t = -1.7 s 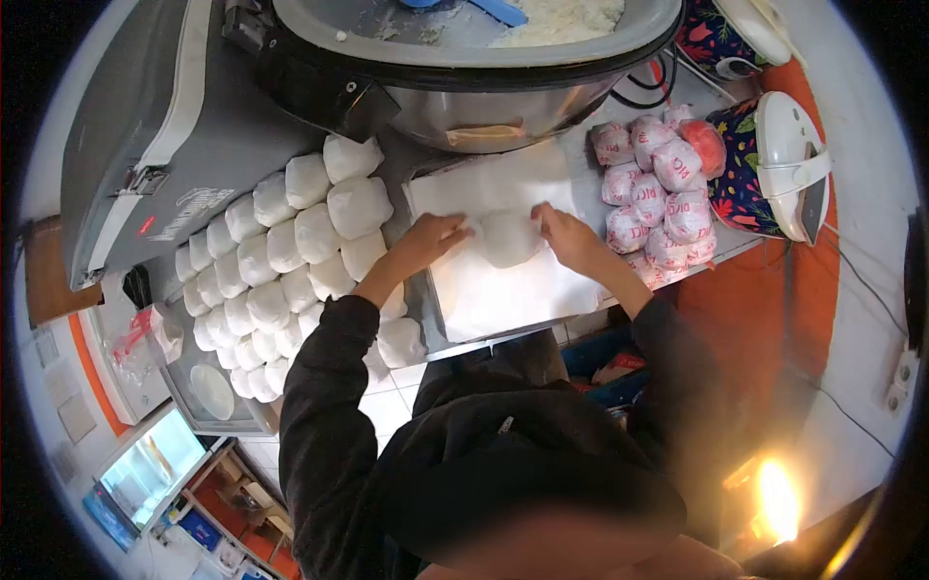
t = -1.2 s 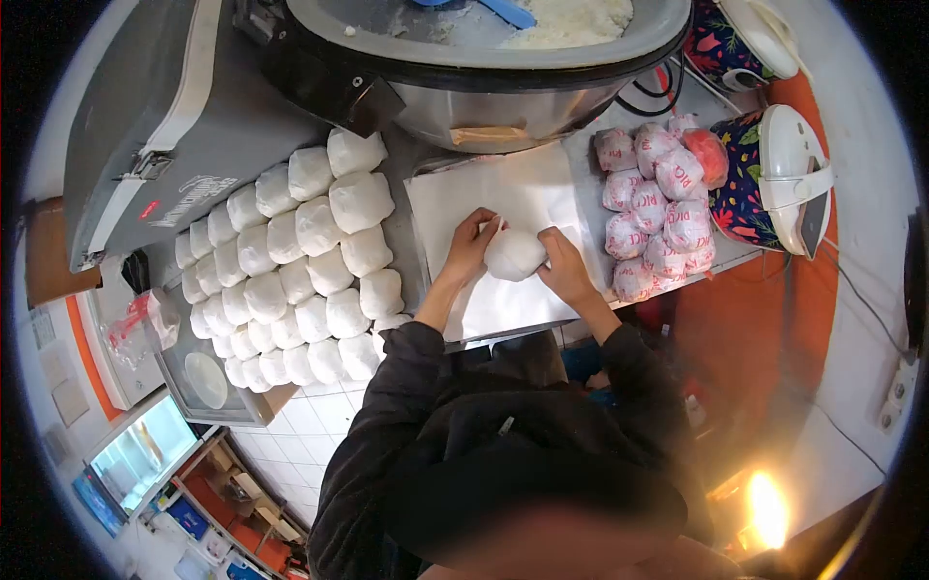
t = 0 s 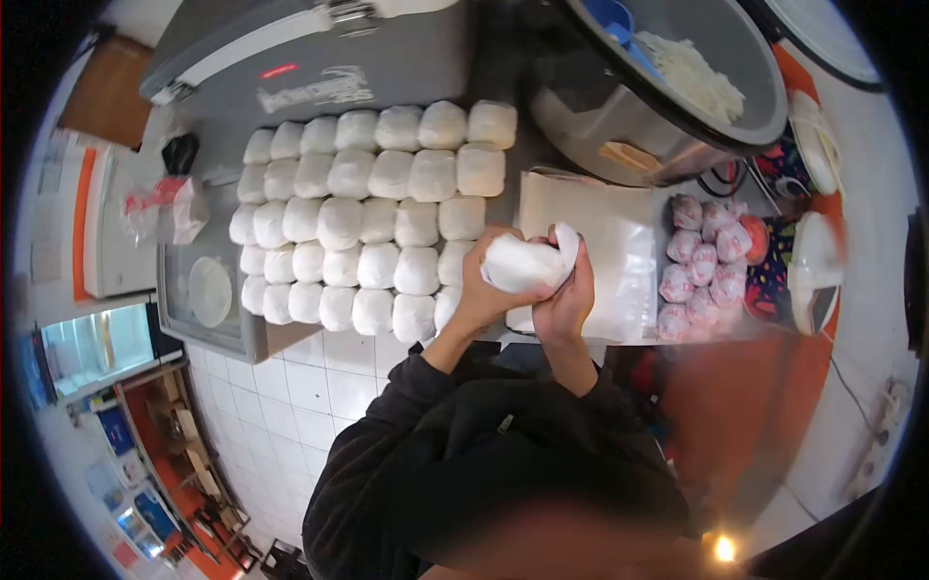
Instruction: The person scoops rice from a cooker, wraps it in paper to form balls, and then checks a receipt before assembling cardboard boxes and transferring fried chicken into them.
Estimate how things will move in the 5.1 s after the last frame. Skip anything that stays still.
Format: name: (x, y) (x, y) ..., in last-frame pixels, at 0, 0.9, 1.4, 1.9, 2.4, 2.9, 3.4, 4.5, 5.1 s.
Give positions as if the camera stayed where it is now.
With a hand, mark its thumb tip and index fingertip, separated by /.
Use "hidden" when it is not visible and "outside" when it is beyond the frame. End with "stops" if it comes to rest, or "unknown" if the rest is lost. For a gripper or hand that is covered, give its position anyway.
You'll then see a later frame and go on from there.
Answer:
paper-wrapped rice ball: (523, 262) (392, 223) (384, 227) (380, 216) stops
blue plastic rice scoop: (615, 29) (615, 29) (615, 29) (615, 36) (656, 23) (678, 84) (608, 82) (626, 97) (630, 70)
mound of cooked rice: hidden hidden hidden hidden hidden hidden (589, 82) hidden (621, 50)
left hand: (537, 275)/(513, 227) (344, 217)/(336, 196) (401, 215)/(386, 202) (418, 182)/(382, 159) (612, 92)/(562, 26) (615, 86)/(550, 36) (614, 67)/(543, 26) (624, 84)/(554, 35) (625, 85)/(556, 29)
right hand: (584, 243)/(557, 231) (381, 229)/(394, 213) (459, 230)/(441, 208) (644, 53)/(648, 46) (680, 21)/outside (710, 75)/(684, 66) (644, 67)/(630, 65) (698, 90)/(664, 55) (692, 58)/(661, 18)

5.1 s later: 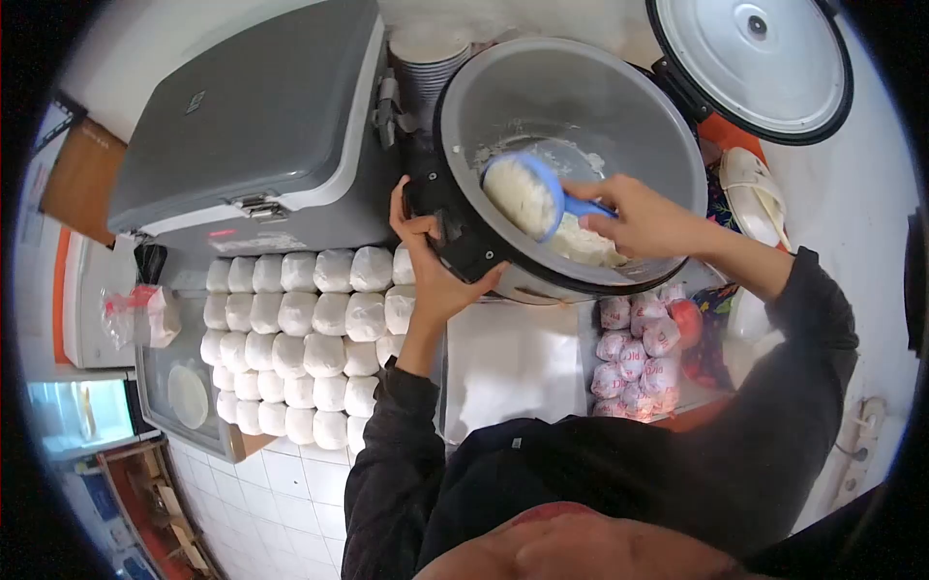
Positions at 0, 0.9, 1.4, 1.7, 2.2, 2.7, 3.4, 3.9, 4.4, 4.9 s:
blue plastic rice scoop: (537, 199) (513, 369) (658, 218) (536, 199) stops
white paper wrapper sheet: (514, 365) (514, 365) (514, 365) (514, 365) (514, 365) (536, 376) (536, 373) (533, 375) stops
mound of cooked rice: (517, 196) (515, 329) (513, 373) stops
left hand: (505, 259)/(433, 217) (487, 407)/(491, 340) (476, 383)/(472, 377) (492, 394)/(489, 389) (512, 345)/(510, 338) (549, 330)/(555, 314) (546, 327)/(552, 320) (533, 330)/(545, 324) (545, 339)/(545, 326) (529, 342)/(526, 335)
right hand: (579, 209)/(548, 167) (545, 394)/(521, 374) (677, 304)/(700, 277) (601, 303)/(622, 288) (568, 314)/(573, 305) (575, 335)/(576, 329) (580, 337)/(582, 330) (579, 343)/(575, 329) (578, 342)/(578, 332) (577, 353)/(579, 345)

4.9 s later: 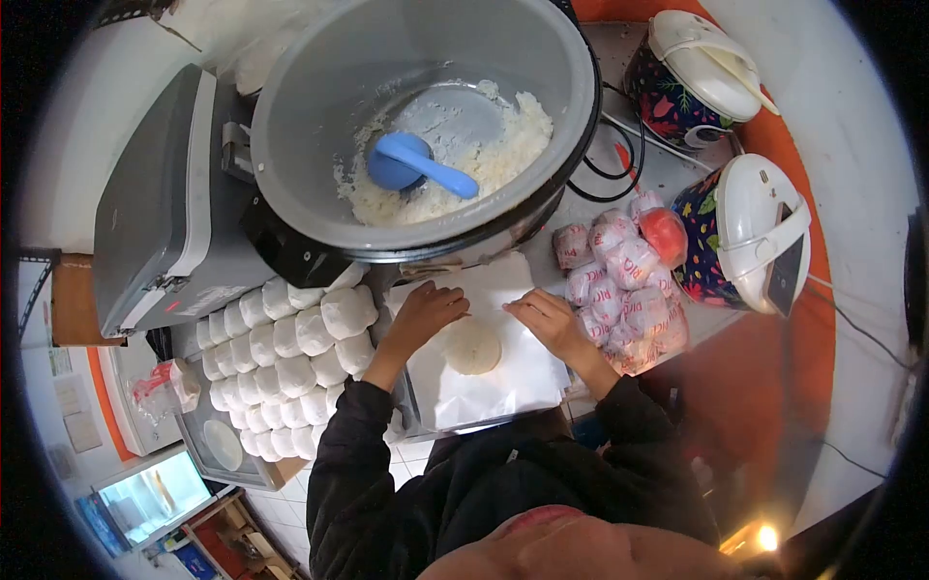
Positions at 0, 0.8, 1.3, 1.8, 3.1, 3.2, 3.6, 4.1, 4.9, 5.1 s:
white paper wrapper sheet: (479, 355) (477, 359) (478, 352) (479, 354) (468, 381) (469, 383) (475, 356) (473, 353) stops
left hand: (465, 313)/(457, 308) (473, 316)/(480, 308) (464, 318)/(462, 303) (468, 341)/(480, 321) (482, 389)/(496, 357) (481, 386)/(493, 359) (441, 374)/(438, 358) (446, 357)/(434, 344) (433, 379)/(440, 365) (436, 361)/(440, 348)
right hand: (517, 313)/(514, 304) (516, 312)/(514, 305) (511, 315)/(513, 300) (519, 314)/(516, 306) (518, 382)/(507, 363) (509, 361)/(499, 349) (510, 339)/(515, 332) (504, 336)/(506, 325) (517, 361)/(503, 346) (505, 346)/(496, 336)

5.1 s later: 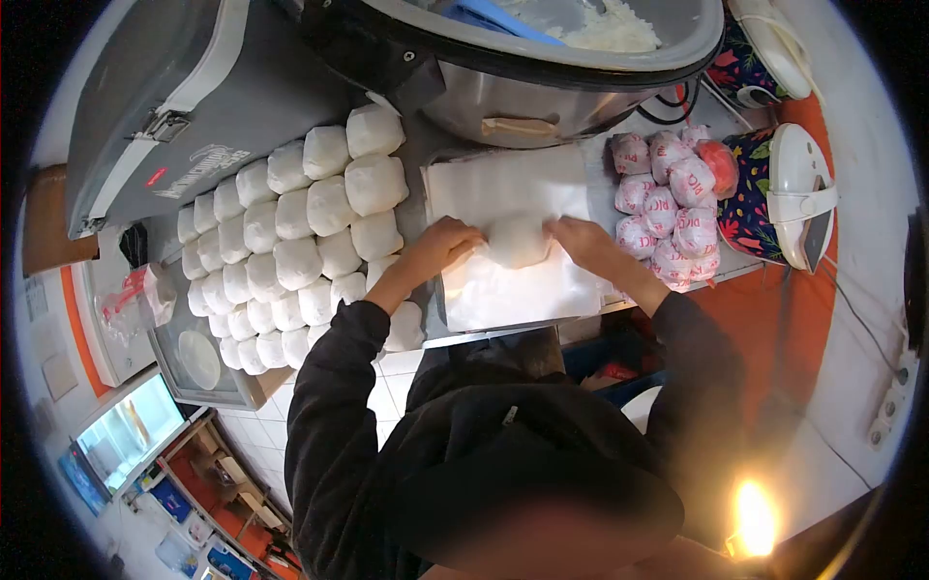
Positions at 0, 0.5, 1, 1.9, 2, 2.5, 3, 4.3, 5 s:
blue plastic rice scoop: (491, 17) (491, 17) (491, 17) (491, 17) (491, 17) (491, 17) (475, 9) (567, 12) (457, 24)
white paper wrapper sheet: (517, 241) (524, 263) (508, 265) (365, 278) (335, 250) (340, 255) stops
left hand: (480, 248)/(484, 234) (508, 227)/(508, 224) (519, 267)/(498, 238) (378, 282)/(349, 262) (349, 244)/(318, 237) (362, 253)/(329, 243) (433, 66)/(333, 31) (398, 74)/(350, 94) (393, 46)/(345, 74)
right hand: (556, 240)/(547, 229) (545, 270)/(549, 251) (536, 279)/(535, 261) (421, 282)/(447, 233) (438, 270)/(455, 230) (523, 175)/(505, 160) (516, 22)/outside (614, 10)/(578, 11) (499, 24)/(471, 18)

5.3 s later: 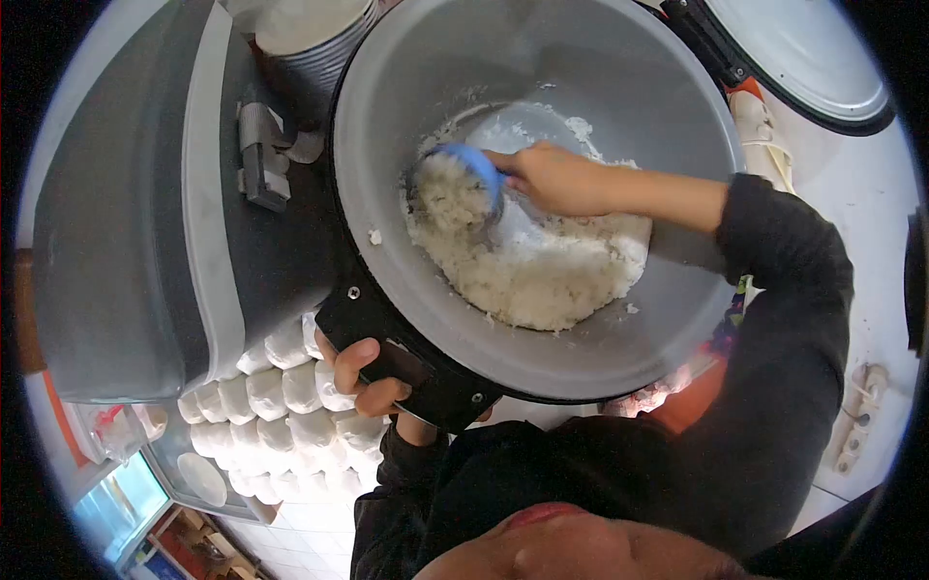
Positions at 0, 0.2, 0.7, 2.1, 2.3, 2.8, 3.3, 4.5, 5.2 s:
blue plastic rice scoop: (463, 184) (456, 236) (549, 323) (518, 415) (516, 417) hidden hidden hidden hidden
white paper wrapper sheet: (524, 405) (524, 405) (524, 405) (524, 405) (524, 405) (524, 405) (509, 388) stops
mound of cooked rice: (451, 193) hidden hidden hidden hidden (522, 406) stops
left hand: (423, 344)/(387, 373) (421, 345)/(385, 369) (491, 378)/(398, 379) (493, 439)/(483, 382) (494, 434)/(484, 376) (544, 456)/(544, 446) (575, 450)/(587, 436) (573, 454)/(580, 438) (571, 454)/(575, 439)
right hand: (514, 180)/(475, 156) (516, 225)/(474, 184) (642, 357)/(564, 292) (551, 422)/(537, 410) (550, 418)/(522, 410) (727, 386)/(754, 366) (610, 430)/(609, 421) (580, 437)/(584, 430) (583, 438)/(580, 431)

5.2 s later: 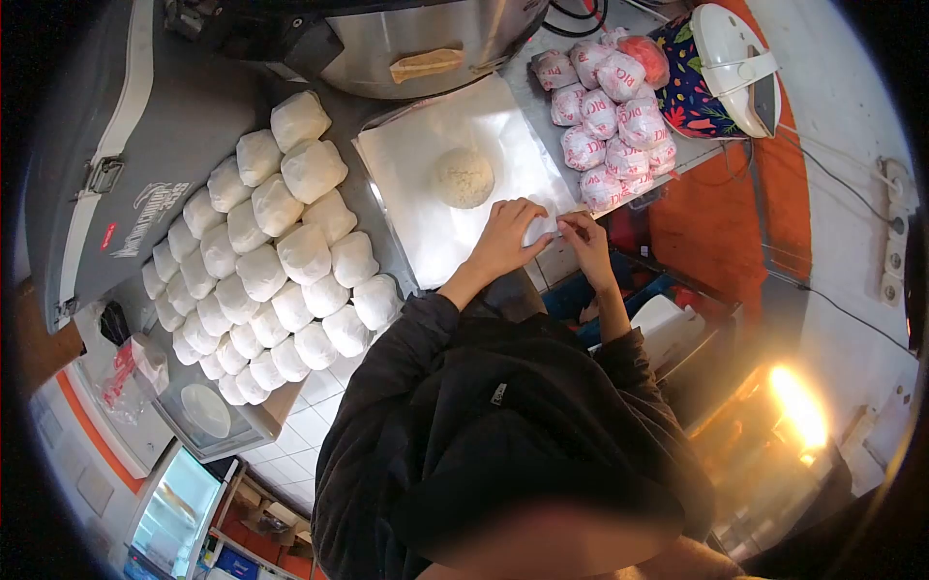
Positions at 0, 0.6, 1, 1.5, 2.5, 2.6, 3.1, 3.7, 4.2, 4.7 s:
white paper wrapper sheet: (459, 183) (457, 183) (458, 181) (460, 181) (460, 180) (460, 180) (457, 183) (472, 193) (474, 207) (468, 206)
left hand: (546, 235)/(544, 213) (544, 233)/(542, 214) (548, 234)/(543, 218) (544, 233)/(537, 219) (547, 239)/(543, 222) (544, 236)/(541, 222) (545, 239)/(546, 232) (456, 159)/(451, 147) (477, 175)/(500, 150) (485, 203)/(502, 177)
right hand: (561, 222)/(556, 218) (556, 224)/(555, 220) (554, 224)/(554, 221) (553, 226)/(552, 221) (550, 229)/(551, 224) (549, 229)/(552, 224) (503, 144)/(515, 139) (509, 131)/(511, 113) (539, 196)/(527, 186) (523, 196)/(515, 182)

